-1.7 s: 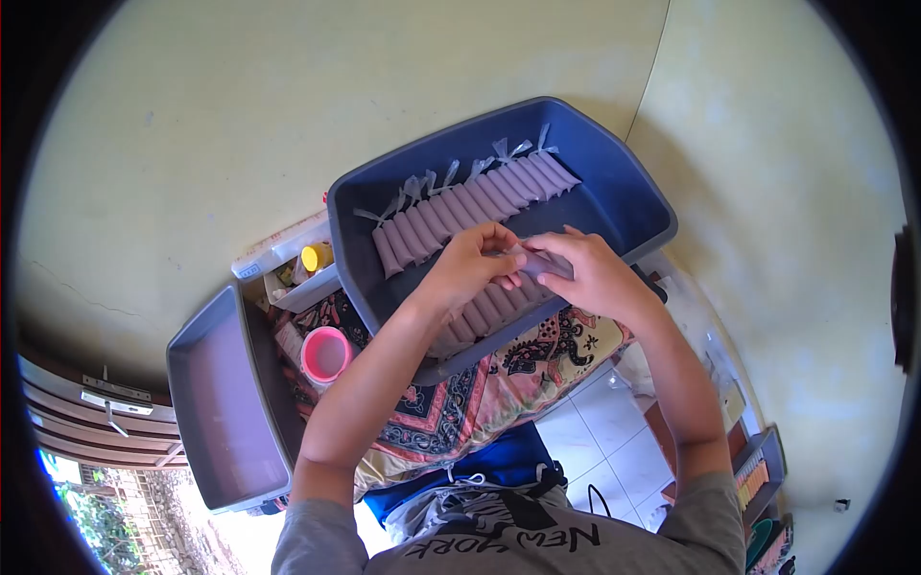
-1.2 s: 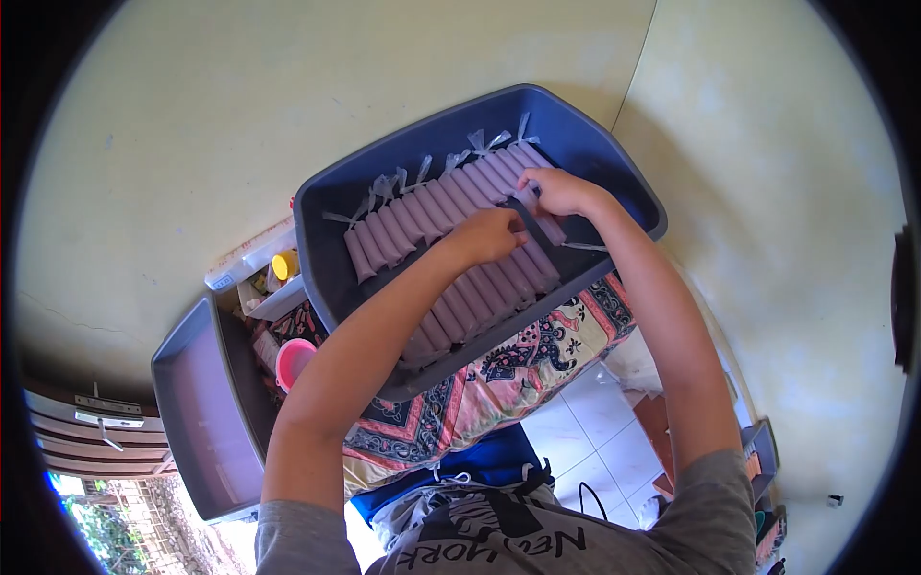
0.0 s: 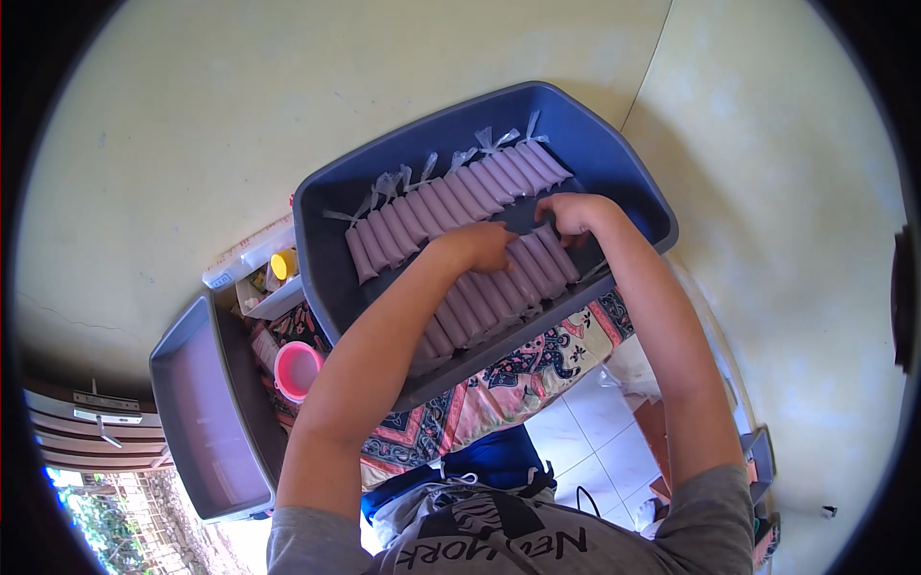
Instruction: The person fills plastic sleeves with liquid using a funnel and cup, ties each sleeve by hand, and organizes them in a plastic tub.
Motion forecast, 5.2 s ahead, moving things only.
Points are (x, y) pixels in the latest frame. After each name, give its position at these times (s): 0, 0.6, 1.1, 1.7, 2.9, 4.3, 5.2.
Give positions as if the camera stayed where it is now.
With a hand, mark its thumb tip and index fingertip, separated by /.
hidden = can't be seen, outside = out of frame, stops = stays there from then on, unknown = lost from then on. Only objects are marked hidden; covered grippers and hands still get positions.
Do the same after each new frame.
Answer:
clear plastic sleeve: hidden hidden hidden (325, 432) (316, 457) (323, 461) (330, 460)
left hand: (507, 265)/(511, 235) (482, 275)/(473, 237) (331, 420)/(327, 408) (331, 451)/(321, 434) (329, 466)/(297, 443) (293, 450)/(299, 445) (302, 451)/(304, 447)
right hand: (572, 234)/(541, 222) (514, 230)/(508, 211) (374, 424)/(359, 421) (339, 427)/(321, 420) (325, 447)/(326, 448) (290, 406)/(283, 385) (289, 397)/(289, 394)

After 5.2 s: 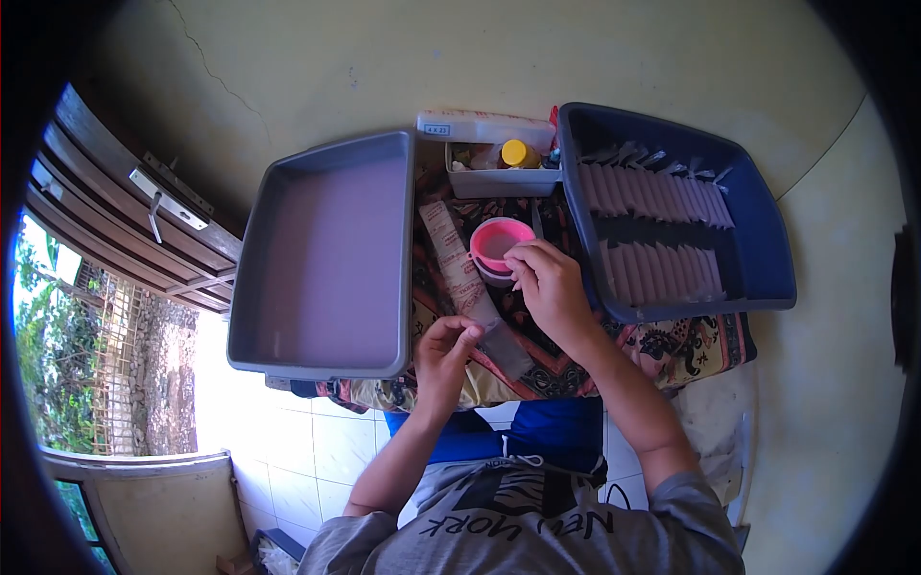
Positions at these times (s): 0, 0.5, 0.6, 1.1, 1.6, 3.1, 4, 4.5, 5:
clear plastic sleeve: (504, 349) (504, 341) (505, 340) (508, 332) (511, 324) (511, 323) (492, 350) (492, 361) (495, 360)
pink plastic funnel: (502, 244) (512, 225) (516, 221) (524, 218) (533, 219) (534, 245) (475, 286) (476, 304) (484, 295)
translucent plastic measuring cup: (498, 267) (498, 267) (498, 267) (498, 267) (498, 267) (498, 267) (498, 267) (506, 248) (504, 219)
left hand: (474, 328)/(475, 325) (477, 322)/(479, 319) (476, 320)/(478, 318) (483, 313)/(483, 311) (488, 306)/(486, 305) (502, 287)/(497, 280) (482, 320)/(482, 307) (483, 342)/(478, 323) (492, 341)/(486, 316)
right hand: (513, 262)/(513, 260) (528, 259)/(527, 252) (531, 257)/(530, 250) (539, 258)/(539, 251) (547, 258)/(547, 251) (565, 277)/(563, 277) (531, 265)/(532, 297) (523, 254)/(520, 279) (540, 218)/(538, 250)

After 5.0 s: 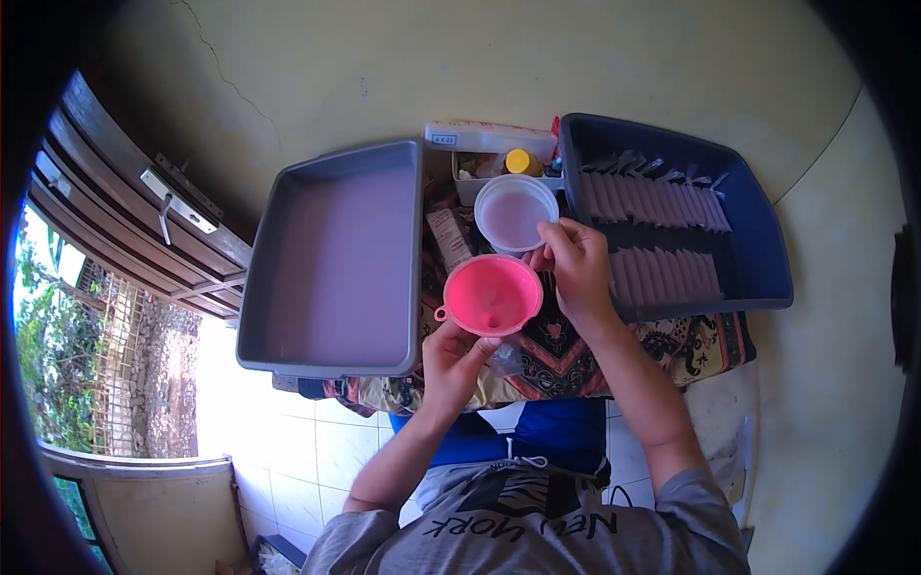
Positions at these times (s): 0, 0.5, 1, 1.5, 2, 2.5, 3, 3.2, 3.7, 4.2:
clear plastic sleeve: (502, 356) (525, 321) (526, 317) (518, 308) (515, 300) (516, 299) (510, 298) (503, 297) (483, 300) (474, 301)
pink plastic funnel: (492, 295) (526, 236) (529, 232) (529, 223) (520, 215) (521, 214) (512, 215) (501, 214) (442, 207) (414, 205)
translucent plastic measuring cup: (517, 214) (562, 130) (558, 125) (560, 118) (562, 106) (563, 106) (560, 113) (560, 112) (571, 173) (527, 246)
left hand: (499, 338)/(493, 315) (529, 286)/(524, 262) (531, 279)/(526, 256) (527, 269)/(522, 248) (520, 264)/(515, 242) (520, 261)/(516, 239) (513, 261)/(510, 243) (505, 259)/(501, 240) (461, 250)/(462, 239) (440, 250)/(442, 237)
right hand: (544, 222)/(543, 251) (583, 145)/(594, 184) (573, 142)/(572, 176) (576, 136)/(570, 169) (578, 130)/(586, 169) (579, 129)/(590, 166) (575, 133)/(590, 172) (579, 131)/(590, 172) (576, 184)/(584, 217) (532, 248)/(531, 273)

